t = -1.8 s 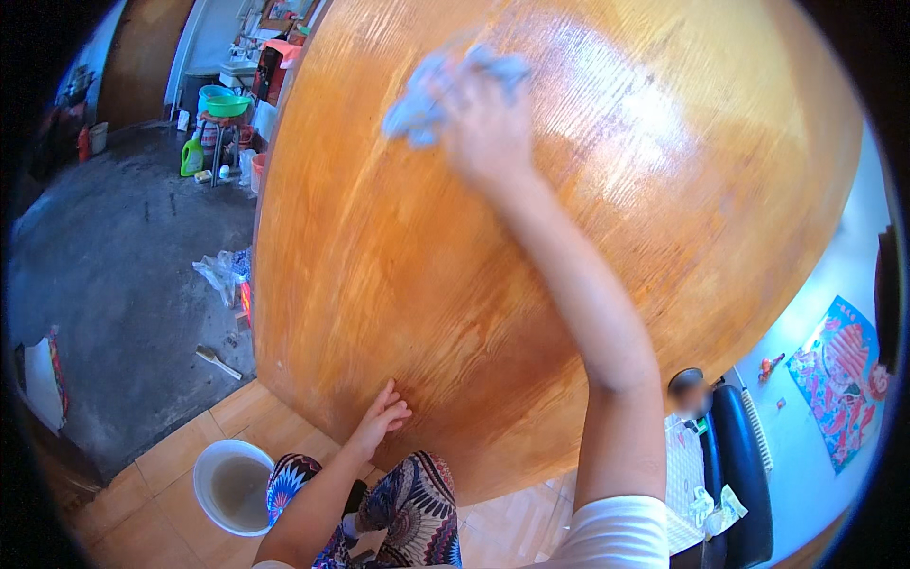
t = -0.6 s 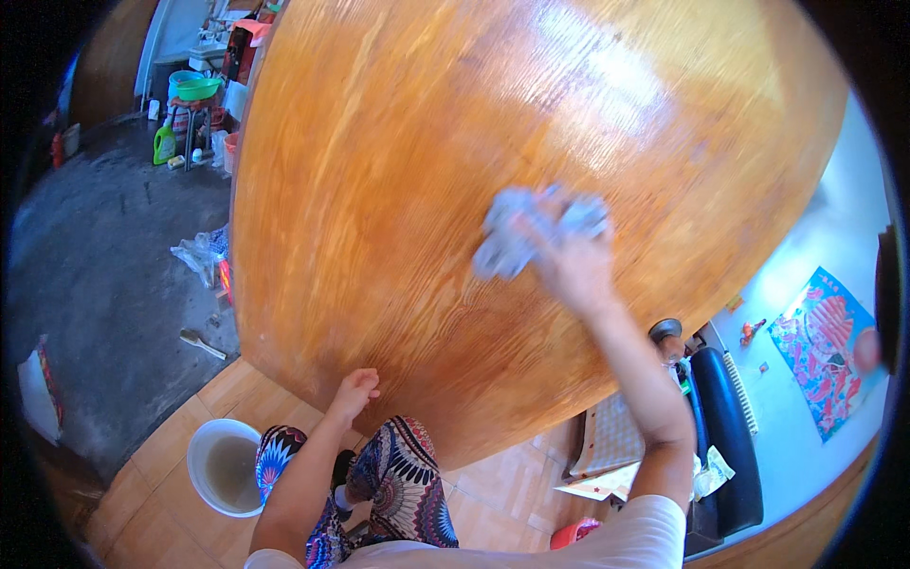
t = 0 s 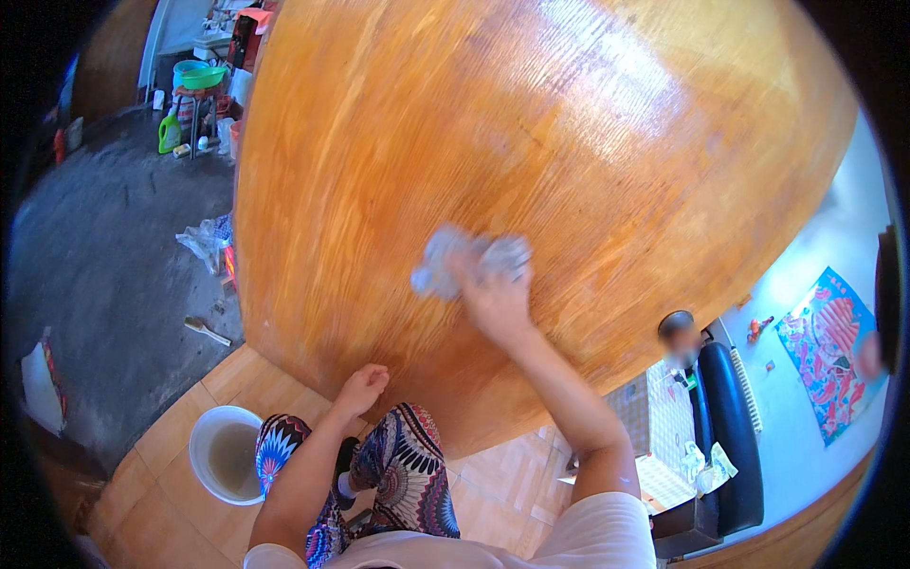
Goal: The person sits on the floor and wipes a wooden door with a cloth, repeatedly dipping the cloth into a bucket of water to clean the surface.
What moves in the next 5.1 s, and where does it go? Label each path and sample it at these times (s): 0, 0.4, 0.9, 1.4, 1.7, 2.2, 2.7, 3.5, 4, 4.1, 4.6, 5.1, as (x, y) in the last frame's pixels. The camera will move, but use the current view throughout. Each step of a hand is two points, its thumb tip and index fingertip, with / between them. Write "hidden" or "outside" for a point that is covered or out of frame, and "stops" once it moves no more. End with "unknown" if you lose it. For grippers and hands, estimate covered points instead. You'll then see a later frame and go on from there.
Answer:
light blue-gray cloth: (468, 262) (661, 56) (439, 301) (677, 55) (453, 250) (669, 84) (576, 209) (608, 254) (515, 358) (513, 367) (586, 272) (599, 303)
left hand: (385, 377)/(384, 372) (389, 380)/(386, 376) (385, 380)/(381, 375) (397, 387)/(394, 381) (387, 389)/(382, 384) (389, 388)/(383, 382) (377, 388)/(372, 382) (378, 391)/(374, 382) (378, 395)/(375, 386) (375, 395)/(371, 385) (370, 390)/(370, 378) (313, 399)/(315, 384)
right hand: (475, 282)/(454, 256) (659, 65)/(667, 30) (448, 319)/(423, 300) (656, 73)/(662, 41) (460, 272)/(436, 245) (664, 95)/(666, 60) (583, 229)/(566, 203) (610, 275)/(610, 239) (518, 373)/(505, 353) (513, 381)/(498, 364) (578, 295)/(583, 263) (585, 330)/(596, 303)

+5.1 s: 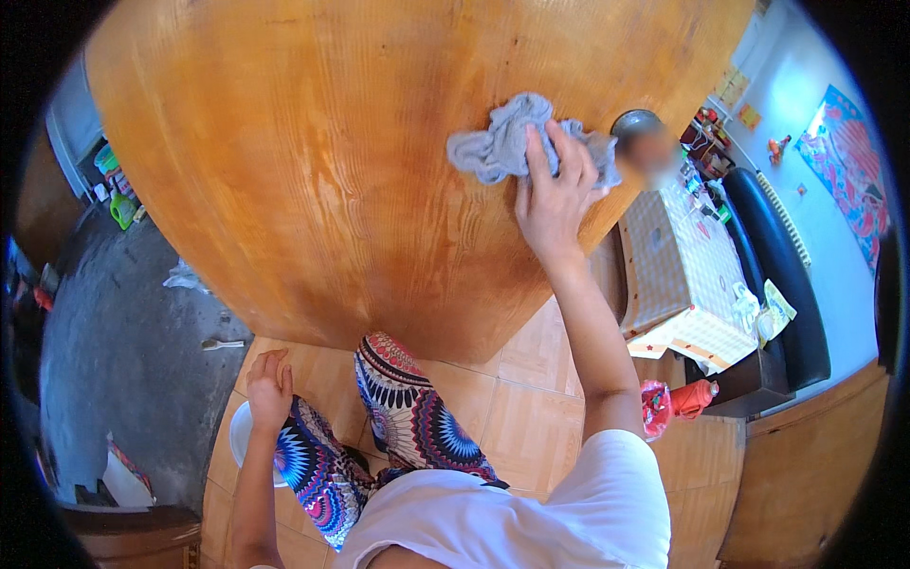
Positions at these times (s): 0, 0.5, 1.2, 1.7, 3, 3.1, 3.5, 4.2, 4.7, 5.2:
light blue-gray cloth: (526, 144) (558, 219) (540, 271) (508, 308) (480, 282) (489, 281) (509, 94) outside (445, 150) (385, 116)
left hand: (287, 368)/(283, 353) (277, 370)/(278, 364) (273, 368)/(274, 366) (272, 367)/(274, 365) (283, 367)/(284, 367) (285, 366)/(286, 365) (286, 372)/(286, 371) (289, 370)/(288, 370) (292, 372)/(289, 373) (300, 372)/(298, 374)
right hand: (526, 183)/(517, 145) (556, 233)/(556, 203) (537, 279)/(533, 261) (506, 318)/(497, 305) (488, 295)/(471, 278) (490, 294)/(470, 276) (507, 127)/(509, 79) outside (459, 162)/(423, 150) (396, 144)/(353, 127)

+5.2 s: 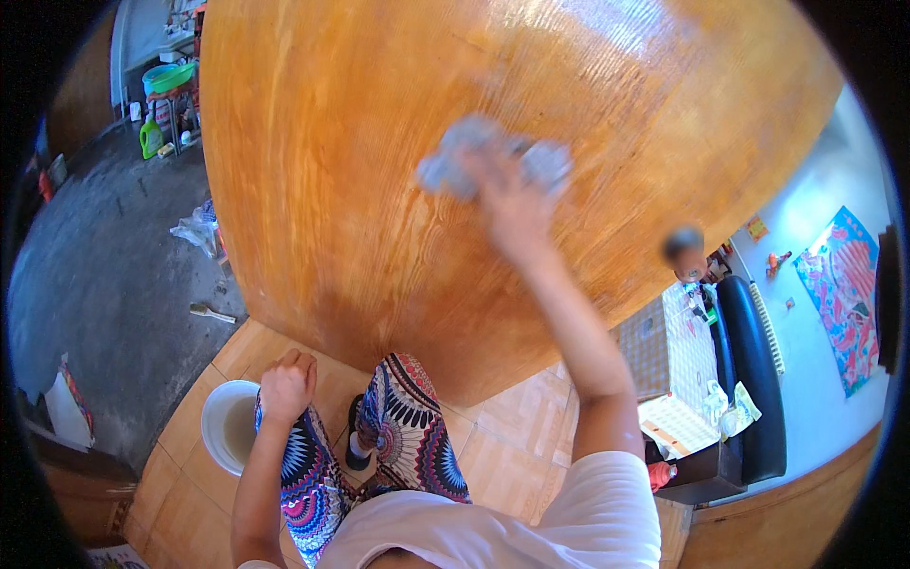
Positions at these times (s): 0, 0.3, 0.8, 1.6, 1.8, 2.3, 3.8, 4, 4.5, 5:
light blue-gray cloth: (491, 161) (487, 248) (525, 182) (521, 245) (566, 194) (498, 279) (432, 147) outside (473, 157) (589, 53)
left hand: (311, 367)/(307, 369) (310, 364)/(305, 365) (314, 364)/(309, 366) (308, 365)/(305, 366) (302, 364)/(300, 366) (309, 364)/(306, 363) (431, 171)/(418, 123) outside (481, 199)/(514, 159) (575, 55)/(592, 25)
right hand: (489, 188)/(462, 159) (495, 264)/(463, 252) (525, 207)/(508, 177) (529, 257)/(515, 230) (570, 210)/(552, 180) (509, 284)/(491, 268) (629, 322)/(645, 313) (667, 292)/(665, 274) (656, 288)/(648, 270) (661, 287)/(654, 270)

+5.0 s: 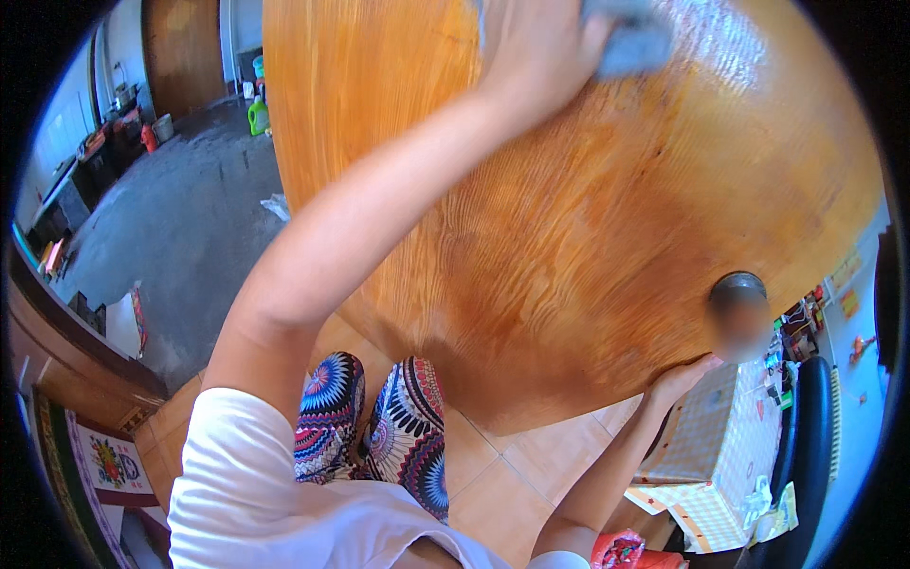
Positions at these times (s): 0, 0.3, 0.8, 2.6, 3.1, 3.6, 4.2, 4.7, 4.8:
light blue-gray cloth: (604, 34) (552, 123) outside (401, 119) (444, 7) outside (409, 172) outside (483, 89)
left hand: (590, 40)/outside (564, 179)/(606, 155) outside (411, 113)/(399, 78) (453, 26)/outside outside (408, 176)/(421, 148) outside (492, 123)/(501, 93)
right hand: (720, 358)/(721, 336) (721, 362)/(722, 344) (727, 362)/(721, 337) (729, 360)/(726, 337) (732, 370)/(730, 350) (726, 366)/(728, 353) (721, 360)/(723, 346) (726, 367)/(726, 352) (726, 365)/(729, 352)

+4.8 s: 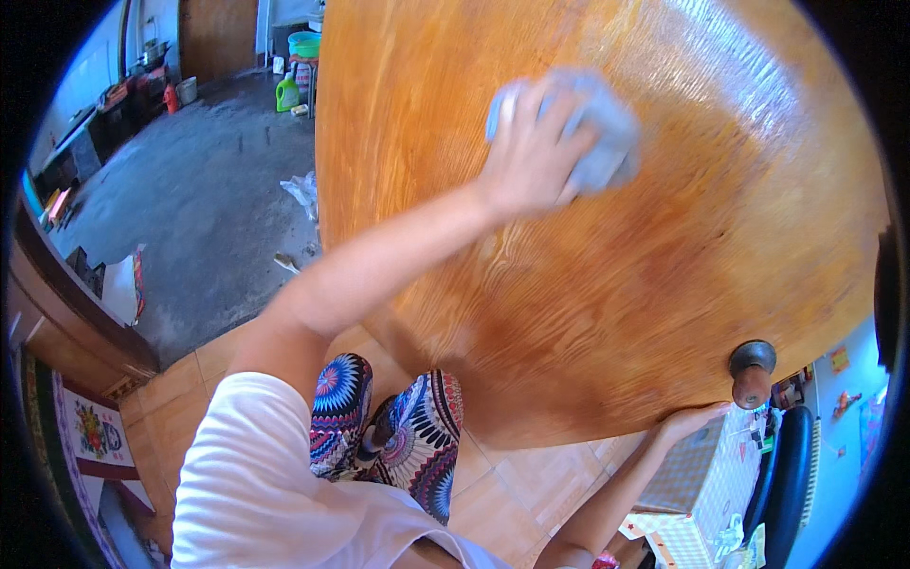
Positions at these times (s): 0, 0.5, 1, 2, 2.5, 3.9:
light blue-gray cloth: (576, 131) (486, 174) (445, 227) (370, 205) (407, 55) (369, 153)
left hand: (576, 165)/(594, 140) (467, 195)/(481, 175) (450, 245)/(454, 218) (379, 202)/(370, 183) (406, 82)/(402, 48) (386, 152)/(381, 131)
right hand: (727, 409)/(729, 397) (732, 404)/(728, 383) (736, 413)/(737, 399) (737, 409)/(735, 387) (742, 425)/(739, 400) (739, 416)/(739, 394)

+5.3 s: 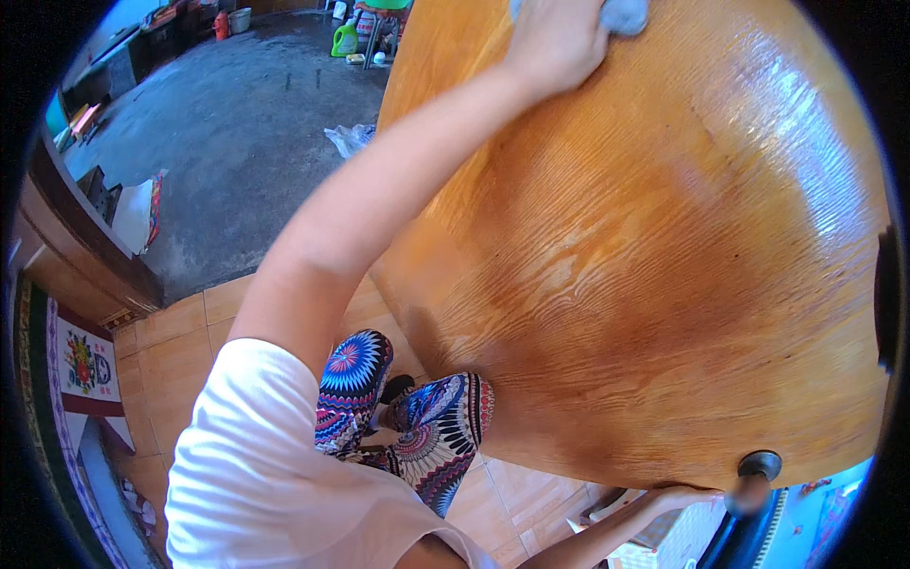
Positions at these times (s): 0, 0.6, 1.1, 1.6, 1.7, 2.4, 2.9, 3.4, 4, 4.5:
light blue-gray cloth: (604, 14) (464, 244) (503, 263) (555, 195) (616, 163) (480, 191) (414, 224) (493, 143) (482, 315) (471, 353)
left hand: (592, 12)/outside (477, 263)/(475, 231) (512, 287)/(522, 274) (569, 225)/(578, 192) (611, 203)/(633, 176) (517, 212)/(504, 177) (426, 235)/(415, 216) (510, 174)/(502, 137) (471, 297)/(486, 291) (457, 335)/(487, 334)
right hand: (724, 495)/(724, 472) (722, 493)/(724, 471) (719, 499)/(723, 480) (722, 494)/(723, 468) (725, 497)/(725, 469) (731, 492)/(751, 467) (736, 493)/(738, 470) (728, 496)/(735, 472) (722, 492)/(724, 471) (510, 414)/(572, 394)

